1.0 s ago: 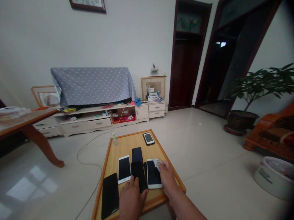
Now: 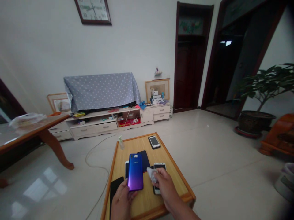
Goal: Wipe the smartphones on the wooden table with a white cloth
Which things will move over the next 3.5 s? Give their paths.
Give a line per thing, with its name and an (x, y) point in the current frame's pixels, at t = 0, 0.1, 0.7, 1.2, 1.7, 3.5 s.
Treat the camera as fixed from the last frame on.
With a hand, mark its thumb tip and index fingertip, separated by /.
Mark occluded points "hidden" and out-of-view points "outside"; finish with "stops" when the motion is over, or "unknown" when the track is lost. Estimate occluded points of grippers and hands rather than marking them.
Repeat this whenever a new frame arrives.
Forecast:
blue-purple gradient smartphone: (136, 172) (139, 171) (140, 176) (129, 186) (121, 197) outside
small white cloth: (152, 175) (149, 176) (148, 179) (139, 190) (131, 203) hidden
left hand: (130, 184)/(131, 179) (132, 184)/(134, 178) (132, 182)/(137, 181) (121, 180)/(129, 179) (115, 181)/(125, 182) outside
right hand: (155, 171)/(153, 174) (152, 173)/(150, 175) (146, 177)/(145, 177) (137, 188)/(136, 186) (127, 201)/(129, 200) unknown

